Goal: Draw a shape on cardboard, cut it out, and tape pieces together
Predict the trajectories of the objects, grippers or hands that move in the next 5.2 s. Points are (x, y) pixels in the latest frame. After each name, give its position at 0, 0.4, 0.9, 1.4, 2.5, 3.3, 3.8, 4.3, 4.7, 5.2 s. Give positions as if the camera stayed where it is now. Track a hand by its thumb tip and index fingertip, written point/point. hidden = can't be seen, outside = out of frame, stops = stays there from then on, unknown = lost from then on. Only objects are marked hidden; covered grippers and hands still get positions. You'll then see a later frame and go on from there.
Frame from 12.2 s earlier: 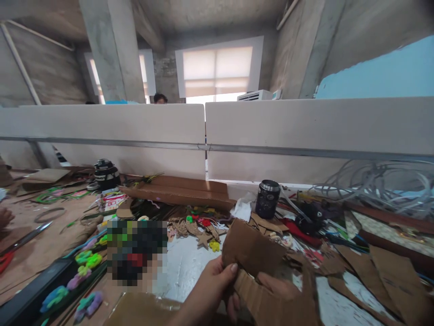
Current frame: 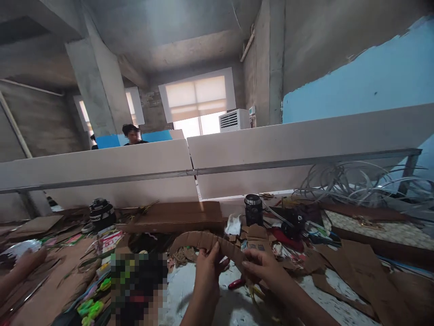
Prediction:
crescent-shaped cardboard piece: (207, 241) (217, 242) (222, 240) (230, 234) (233, 243) (228, 240) (222, 234) (242, 259) (224, 266) (205, 251)
left hand: (220, 239)/(216, 241) (199, 238)/(197, 243) (201, 240)/(203, 244) (205, 243)/(204, 245) (217, 255)/(220, 251) (211, 254)/(213, 252) (211, 248)/(214, 245) (237, 262)/(239, 266) (225, 253)/(224, 254) (203, 243)/(201, 244)
right hand: (240, 259)/(240, 261) (254, 246)/(253, 248) (247, 251)/(245, 254) (258, 242)/(257, 244) (260, 237)/(259, 246) (259, 241)/(257, 248) unknown

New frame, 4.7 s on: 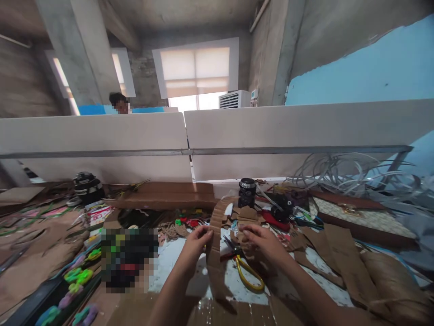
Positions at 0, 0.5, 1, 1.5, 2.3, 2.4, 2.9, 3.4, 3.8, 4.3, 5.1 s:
crescent-shaped cardboard piece: (214, 243) (196, 229) (194, 226) (195, 227) (192, 213) (186, 209) (185, 211) (186, 211) (189, 212) (190, 211) (195, 209)
yellow-handled scissors: (243, 264) (237, 264) (237, 259) (236, 235) (239, 238) (238, 239) (236, 252) (231, 252) (231, 256) (232, 258) (232, 262)
left hand: (216, 232)/(214, 232) (194, 221)/(192, 223) (194, 221)/(191, 224) (192, 219)/(190, 221) (211, 231)/(208, 227) (205, 228)/(202, 225) (200, 227)/(199, 226) (202, 230)/(200, 227) (203, 231)/(201, 229) (203, 230)/(201, 229) (205, 232)/(200, 233)
right hand: (242, 231)/(239, 235) (251, 272)/(239, 263) (249, 263)/(238, 248) (236, 244)/(235, 233) (233, 239)/(235, 228) (234, 243)/(233, 231) (234, 262)/(230, 251) (231, 261)/(228, 256) (228, 262)/(228, 263) (227, 265)/(232, 268) (223, 271)/(234, 268)

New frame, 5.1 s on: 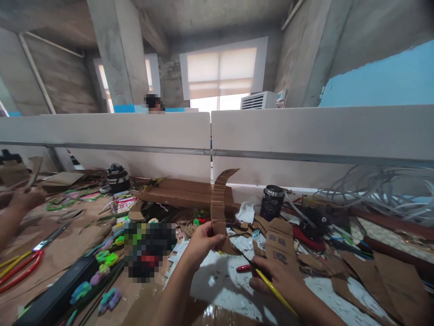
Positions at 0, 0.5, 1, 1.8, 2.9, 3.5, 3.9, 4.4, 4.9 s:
crescent-shaped cardboard piece: (218, 210) (219, 210) (215, 208) (220, 209) (254, 256) (232, 248) (235, 224) (223, 220) (228, 223)
yellow-handled scissors: (262, 275) (262, 279) (263, 265) (260, 279) (310, 243) (290, 255) (288, 247) (287, 247) (285, 271)
left hand: (228, 236)/(222, 236) (228, 236)/(222, 236) (227, 234)/(223, 231) (228, 234)/(225, 231) (217, 229)/(226, 222) (203, 219)/(205, 204) (247, 236)/(245, 237) (237, 233)/(233, 230) (241, 237)/(236, 233)
right hand: (245, 281)/(257, 281) (245, 278)/(253, 283) (245, 266)/(256, 274) (246, 285)/(251, 282) (305, 225)/(278, 229) (273, 265)/(271, 251) (266, 245)/(272, 239) (271, 246)/(270, 244) (274, 274)/(270, 274)

